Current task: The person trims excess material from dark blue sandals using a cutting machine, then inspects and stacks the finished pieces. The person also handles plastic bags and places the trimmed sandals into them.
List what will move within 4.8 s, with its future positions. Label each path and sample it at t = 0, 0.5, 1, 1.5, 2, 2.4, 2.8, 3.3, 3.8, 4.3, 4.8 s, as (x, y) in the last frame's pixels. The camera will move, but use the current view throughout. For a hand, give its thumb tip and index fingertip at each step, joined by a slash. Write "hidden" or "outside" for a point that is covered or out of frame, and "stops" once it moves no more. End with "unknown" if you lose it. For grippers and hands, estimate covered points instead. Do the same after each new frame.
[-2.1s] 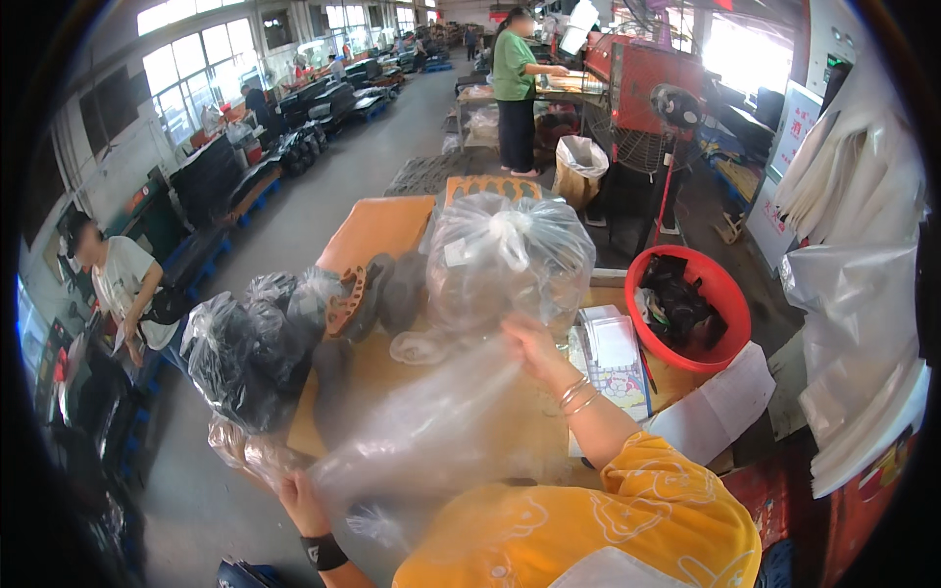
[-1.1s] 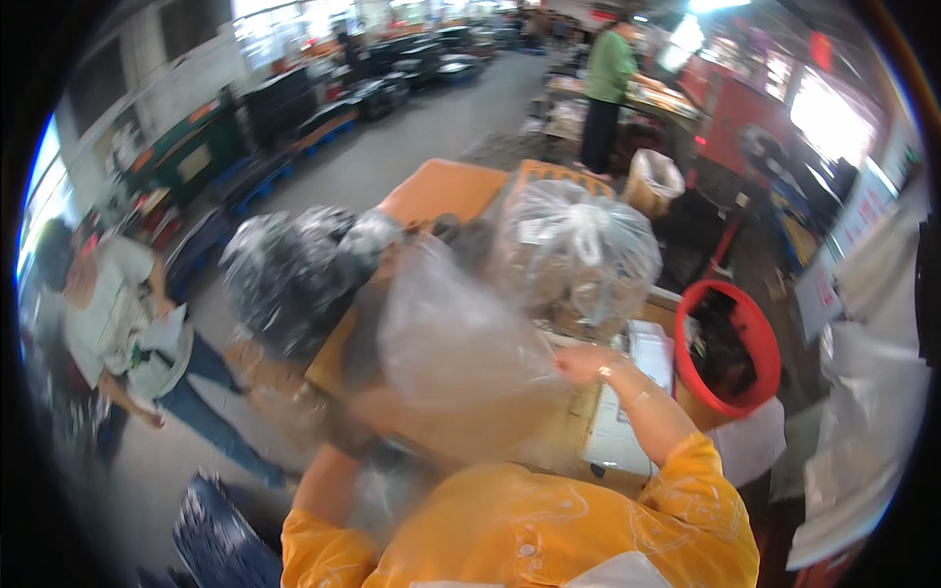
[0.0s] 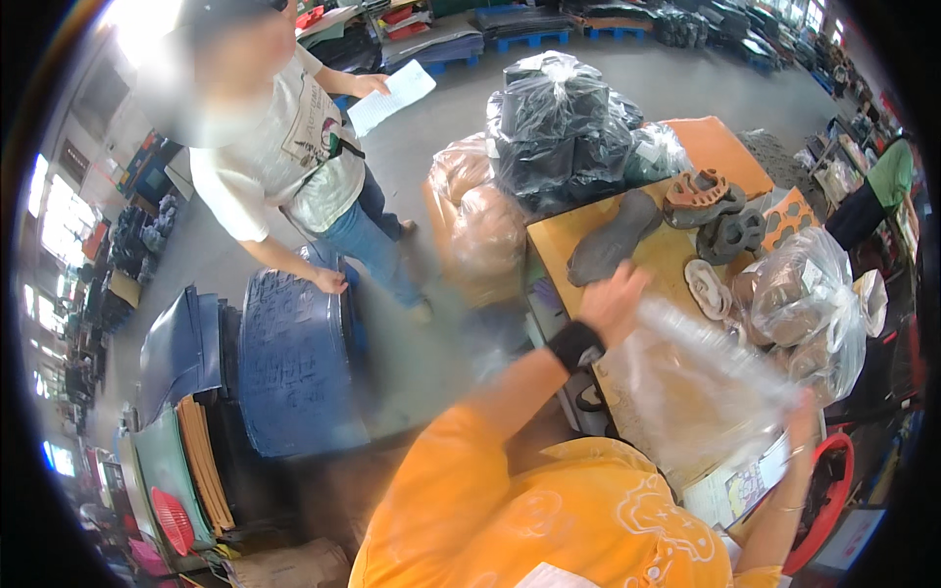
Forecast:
clear plastic bag: (698, 385) (693, 391) (700, 439) (705, 480) (837, 462) (743, 462) (733, 416) (674, 407) (679, 406) (674, 404) (679, 398)
left hand: (628, 308)/(652, 280) (651, 367)/(657, 352) (636, 387)/(653, 376) (680, 435)/(690, 420) (756, 420)/(789, 408) (718, 396)/(717, 394) (721, 338)/(720, 313) (652, 409)/(653, 404) (651, 375)/(658, 360) (615, 391)/(615, 376) (639, 386)/(657, 344)
right hand: (786, 410)/(796, 395) (723, 446)/(730, 427) (741, 491)/(752, 490) (739, 522)/(747, 513) (787, 513)/(788, 507) (795, 487)/(815, 469) (641, 442)/(634, 432) (689, 413)/(686, 408) (644, 442)/(642, 426) (688, 414)/(688, 408) (687, 413)/(703, 403)

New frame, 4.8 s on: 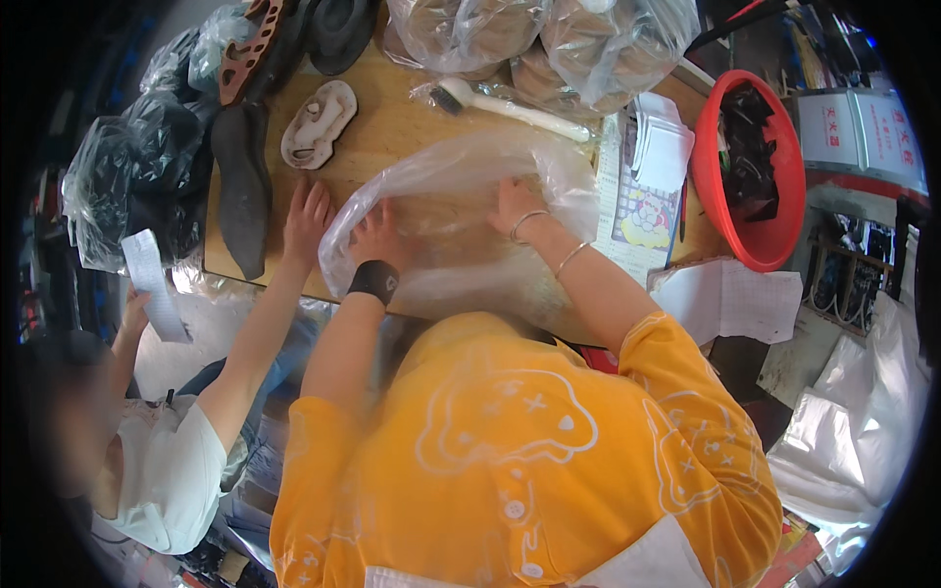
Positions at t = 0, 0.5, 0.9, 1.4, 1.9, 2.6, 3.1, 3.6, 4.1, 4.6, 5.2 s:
clear plastic bag: (459, 220) (462, 209) (536, 324) (527, 339) (527, 339) (438, 202) (474, 205) (448, 224) (483, 294) stops
stack of dark blue sandal cutouts: hidden (665, 476) (656, 461) (655, 481) (655, 489) (458, 357) (409, 228) (406, 230) (456, 329) hidden hidden
stack of dark blue sandal cutouts: hidden (620, 559) (620, 559) (620, 559) (620, 559) (620, 559) (620, 559) (620, 559) (620, 559) (608, 568) (585, 583)
left hand: (416, 245)/(386, 194) (411, 221)/(419, 199) (511, 272)/(521, 258) (630, 459)/(667, 431) (639, 466)/(664, 459) (414, 325)/(414, 281) (409, 324)/(420, 303) (361, 200)/(357, 185) (400, 181)/(385, 117) (644, 516)/(668, 516) (593, 559)/(601, 563)
right hand: (492, 211)/(503, 178) (439, 342)/(436, 311) (678, 467)/(692, 451) (653, 487)/(686, 469) (644, 492)/(690, 478) (475, 328)/(467, 322) (435, 202)/(416, 219) (424, 227)/(422, 230) (441, 320)/(463, 276) (588, 566)/(591, 570) (560, 562)/(582, 565)

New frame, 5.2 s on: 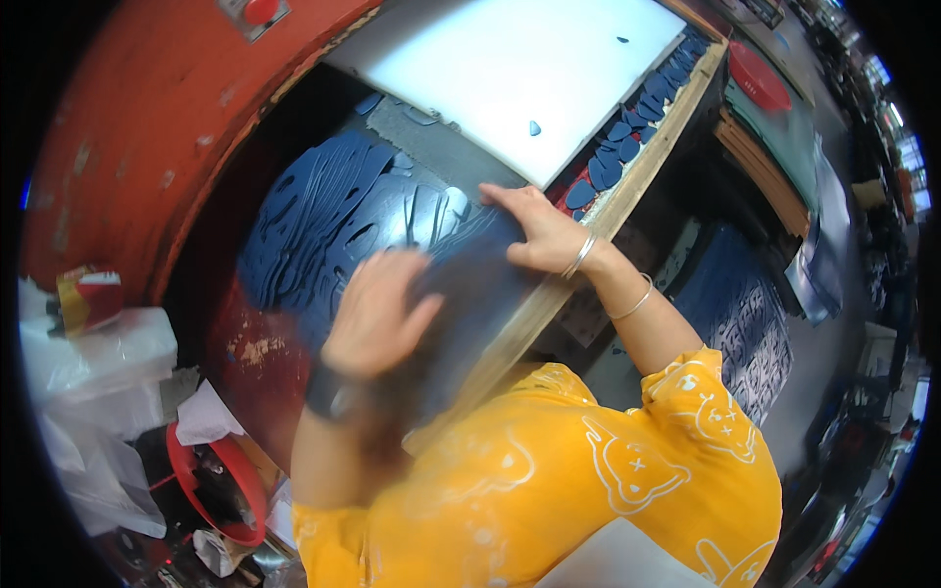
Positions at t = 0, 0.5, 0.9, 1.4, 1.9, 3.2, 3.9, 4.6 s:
stack of dark blue sandal cutouts: (463, 287) (497, 279) (183, 465) (297, 208) (282, 217) (287, 498) (277, 483) (270, 499)
left hand: (432, 302)/(424, 265) (465, 315)/(470, 260) (116, 436)/(121, 403) (281, 199)/(292, 163) (270, 222)/(273, 184) (344, 497)/(297, 485) (337, 486)/(272, 479) (323, 490)/(258, 488)
right hand: (509, 249)/(483, 188) (531, 284)/(505, 240) (505, 231)/(494, 211) (502, 236)/(493, 217) (500, 232)/(491, 215) (330, 418)/(271, 401) (337, 435)/(252, 396) (322, 449)/(242, 414)

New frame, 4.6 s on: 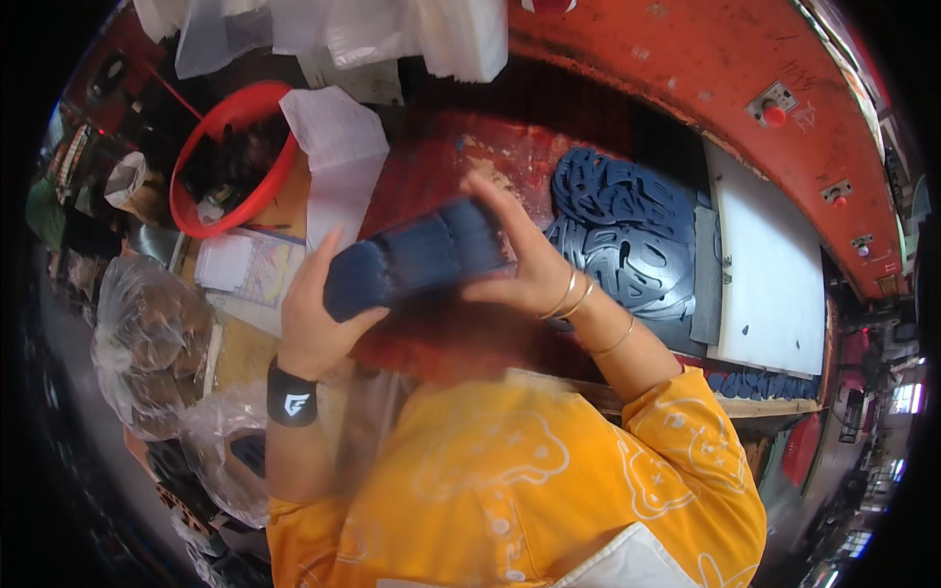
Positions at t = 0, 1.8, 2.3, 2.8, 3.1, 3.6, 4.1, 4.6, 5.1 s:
clear plastic bag: (228, 453) (228, 453) (228, 453) (228, 453) (228, 453) (243, 470) (269, 430) stops
stack of dark blue sandal cutouts: (416, 262) (414, 279) (413, 298) (383, 301) (362, 319) (256, 511) (240, 508) (264, 467) (261, 467)
left hand: (385, 307)/(348, 225) (382, 317)/(352, 238) (390, 336)/(355, 273) (384, 321)/(353, 272) (386, 328)/(350, 278) (228, 457)/(226, 438) (285, 495)/(300, 472) (285, 485)/(295, 473) (269, 478)/(278, 473)
right hand: (464, 294)/(465, 184) (464, 298)/(433, 202) (470, 312)/(446, 224) (448, 307)/(402, 227) (416, 309)/(361, 259) (279, 485)/(259, 438) (228, 470)/(246, 474) (266, 443)/(277, 448) (261, 437)/(266, 421)

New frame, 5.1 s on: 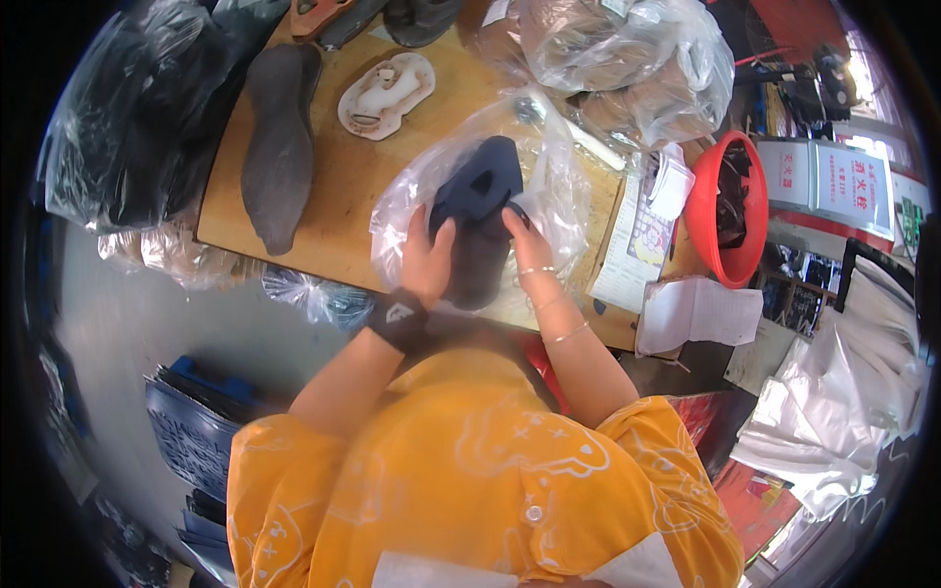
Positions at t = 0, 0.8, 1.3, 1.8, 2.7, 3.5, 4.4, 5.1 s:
stack of dark blue sandal cutouts: (476, 218) (468, 221) (461, 226) (613, 410) hidden hidden hidden hidden
stack of dark blue sandal cutouts: (649, 524) (649, 524) (649, 524) (649, 524) (630, 518) (629, 519) (627, 533) (703, 537)
left hand: (451, 220)/(429, 206) (471, 129)/(464, 138) (479, 127)/(475, 120) (641, 182)/(638, 148) (638, 501)/(633, 504) (786, 475)/(781, 475) (621, 509)/(626, 505) (703, 514)/(744, 480)
right hand: (503, 209)/(506, 202) (507, 144)/(490, 150) (482, 152)/(474, 157) (630, 429)/(642, 406) (598, 528)/(614, 532) (595, 530)/(611, 532) (602, 537)/(621, 538) (666, 531)/(699, 538)

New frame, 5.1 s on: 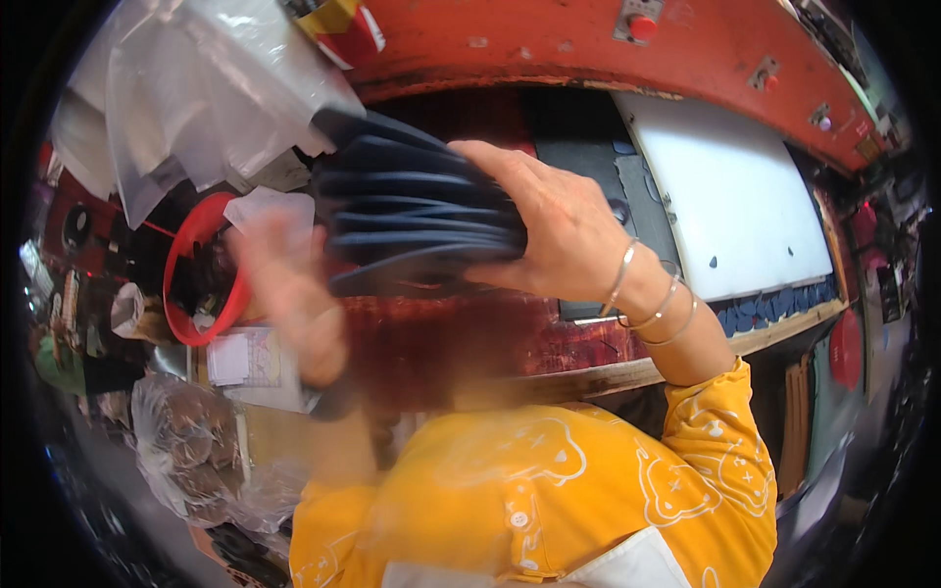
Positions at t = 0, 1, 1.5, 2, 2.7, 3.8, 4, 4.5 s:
stack of dark blue sandal cutouts: (419, 206) (441, 301) (424, 293) (415, 301) (392, 292) (386, 287) (376, 295) (379, 269)
left hand: (345, 303)/(263, 238) (416, 344)/(389, 292) (398, 345)/(342, 268) (393, 357)/(359, 286) (396, 349)/(357, 282) (358, 294)/(371, 285) (360, 289)/(370, 279) (356, 263)/(353, 248)
right hand: (484, 266)/(465, 161) (501, 317)/(466, 224) (483, 319)/(476, 216) (468, 316)/(446, 232) (430, 334)/(394, 285) (406, 322)/(381, 289) (411, 326)/(396, 304) (447, 421)/(447, 409)

